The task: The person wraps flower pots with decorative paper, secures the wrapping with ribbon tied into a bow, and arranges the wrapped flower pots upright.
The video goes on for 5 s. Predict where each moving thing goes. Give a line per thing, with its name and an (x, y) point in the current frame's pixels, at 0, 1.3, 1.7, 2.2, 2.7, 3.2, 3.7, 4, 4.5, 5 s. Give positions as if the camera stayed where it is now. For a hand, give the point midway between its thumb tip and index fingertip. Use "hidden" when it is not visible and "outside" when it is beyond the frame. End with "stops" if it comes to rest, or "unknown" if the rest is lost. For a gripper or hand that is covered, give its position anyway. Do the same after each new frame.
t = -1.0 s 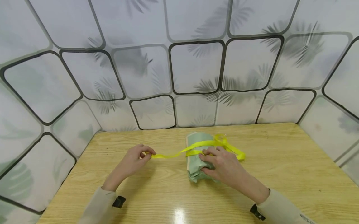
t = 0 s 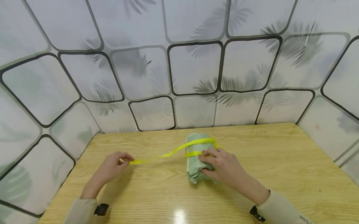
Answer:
yellow ribbon: (196, 142) (204, 140) (206, 149) (201, 150) (196, 152) stops
left hand: (132, 161) (198, 144) (200, 149) (187, 154) (173, 155) (166, 154) (158, 154) (152, 154) (144, 152) (139, 151)

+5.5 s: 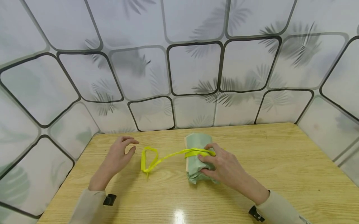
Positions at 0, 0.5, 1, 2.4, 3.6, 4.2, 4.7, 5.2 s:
yellow ribbon: (195, 151) (197, 151) (201, 153) (203, 152) stops
left hand: (139, 146) (191, 150) (194, 153) (197, 156) (200, 154) (202, 151) (199, 151) (200, 149)
right hand: (199, 164) (199, 164) (199, 165) (215, 147) (208, 150) (209, 148) (208, 148) (207, 152)

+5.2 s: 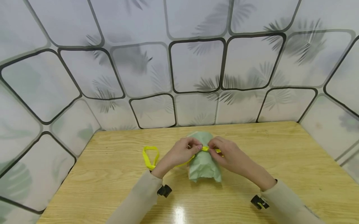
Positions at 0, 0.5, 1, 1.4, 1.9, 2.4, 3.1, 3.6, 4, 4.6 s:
left hand: (201, 147) (195, 151) stops
right hand: (209, 151) (215, 154) (213, 156) (215, 154) (215, 154) (218, 157) (222, 153) (225, 148) (222, 152) (229, 154)

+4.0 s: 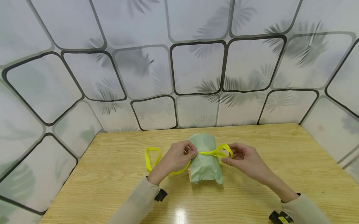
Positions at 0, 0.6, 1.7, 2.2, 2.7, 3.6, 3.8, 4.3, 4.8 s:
right hand: (223, 154) (230, 156) (246, 144) (241, 149) (244, 152) (270, 143) (274, 139) (279, 137) (249, 145)

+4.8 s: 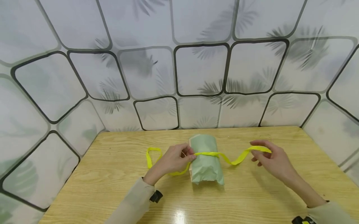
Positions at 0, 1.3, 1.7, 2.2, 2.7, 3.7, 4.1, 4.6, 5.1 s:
left hand: (194, 156) (189, 159) (187, 151) (190, 148) (189, 148) (192, 144) stops
right hand: (251, 146) (219, 160) (219, 160) (219, 160) (219, 159) (223, 159) (237, 158) (249, 153) (251, 150)

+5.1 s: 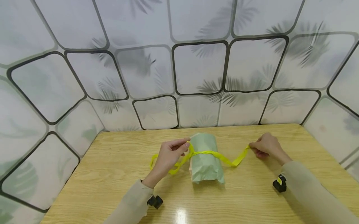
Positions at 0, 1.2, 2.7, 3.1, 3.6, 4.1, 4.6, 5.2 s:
yellow ribbon: (205, 152) (204, 152) (194, 150) (193, 149) (197, 152) (198, 149) (198, 151) (198, 153)
right hand: (251, 149) (228, 129) (196, 146) (197, 144) (196, 145) (201, 159) (204, 158) (208, 157)

